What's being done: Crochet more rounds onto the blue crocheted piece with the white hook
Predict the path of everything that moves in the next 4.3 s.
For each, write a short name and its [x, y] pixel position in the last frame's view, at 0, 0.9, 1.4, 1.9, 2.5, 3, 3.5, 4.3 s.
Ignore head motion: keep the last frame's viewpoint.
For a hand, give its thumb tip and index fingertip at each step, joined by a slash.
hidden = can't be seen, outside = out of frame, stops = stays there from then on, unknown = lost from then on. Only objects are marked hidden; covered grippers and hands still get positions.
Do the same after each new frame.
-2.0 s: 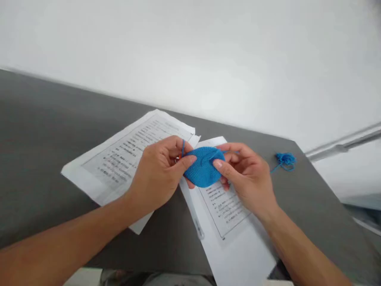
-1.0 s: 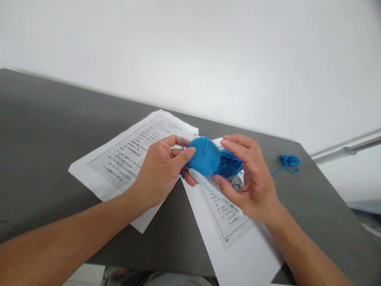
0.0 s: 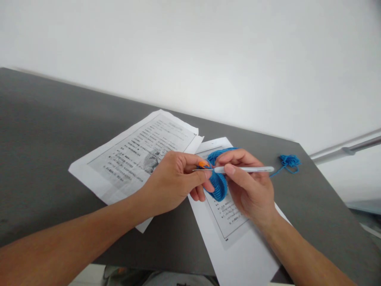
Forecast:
blue crocheted piece: [214, 184] [210, 191] [203, 183] [193, 176] [194, 175] [194, 174] [196, 180] [198, 187]
white crochet hook: [235, 169] [245, 173] [250, 174] [247, 164] [223, 196] stops
left hand: [218, 176]/[214, 183] [217, 177]/[210, 176] [213, 172]/[205, 171] [204, 164]/[198, 163] [202, 165]/[203, 163] [201, 166]/[202, 166] [208, 170]/[203, 169] [206, 174]/[205, 175]
right hand: [223, 165]/[223, 163] [224, 167]/[226, 156] [227, 165]/[231, 155] [267, 134]/[237, 163] [241, 143]/[257, 171] [207, 166]/[207, 165] [203, 170]/[207, 165] [205, 171]/[210, 170]

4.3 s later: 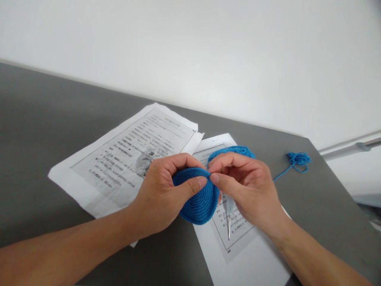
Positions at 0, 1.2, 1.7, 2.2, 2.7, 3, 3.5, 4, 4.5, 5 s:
blue crocheted piece: [196, 196] [197, 202] [196, 203] [195, 204] [195, 203] [196, 204] [197, 201] [196, 203] stops
right hand: [205, 177]/[211, 175] [208, 184]/[215, 181] [203, 185]/[212, 177] [206, 185]/[213, 179] [206, 186]/[212, 178] [207, 183]/[212, 181] [208, 182]/[214, 181] [204, 187]/[211, 178] [205, 185]/[213, 180] [207, 181]/[213, 181]

